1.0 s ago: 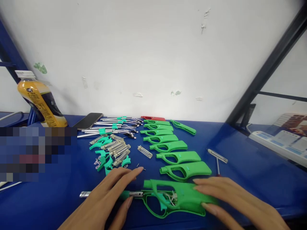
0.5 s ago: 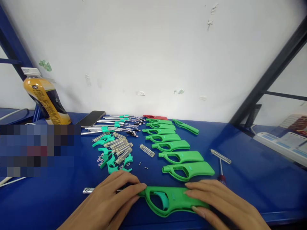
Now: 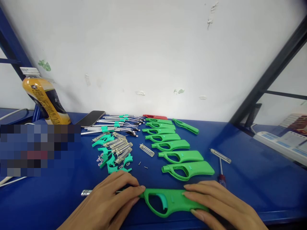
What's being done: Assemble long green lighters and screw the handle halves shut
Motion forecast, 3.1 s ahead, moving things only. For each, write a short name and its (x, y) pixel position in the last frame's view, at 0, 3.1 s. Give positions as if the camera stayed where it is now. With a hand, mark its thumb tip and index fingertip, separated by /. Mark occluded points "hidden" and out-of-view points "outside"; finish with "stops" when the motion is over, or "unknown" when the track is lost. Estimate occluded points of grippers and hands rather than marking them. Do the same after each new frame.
long green lighter with metal nozzle: (158, 199) (147, 204)
green handle cover half: (177, 200) (161, 204)
left hand: (136, 192)/(148, 191) (136, 211)/(151, 187)
right hand: (193, 209)/(183, 196) (173, 198)/(167, 186)

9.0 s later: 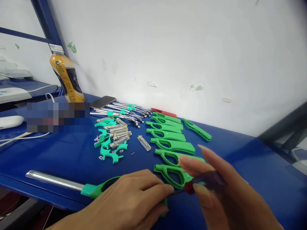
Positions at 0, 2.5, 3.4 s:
long green lighter with metal nozzle: (103, 190) (119, 193) (120, 194)
screwdriver with clear red handle: (193, 187) (180, 184) (179, 189)
left hand: (168, 202)/(176, 195) (114, 196)/(140, 189) (114, 198)/(142, 188)
right hand: (193, 178)/(187, 155) (174, 179)/(176, 170) (168, 185)/(172, 173)

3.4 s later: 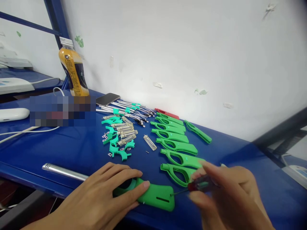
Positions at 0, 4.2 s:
long green lighter with metal nozzle: (132, 189) (259, 178)

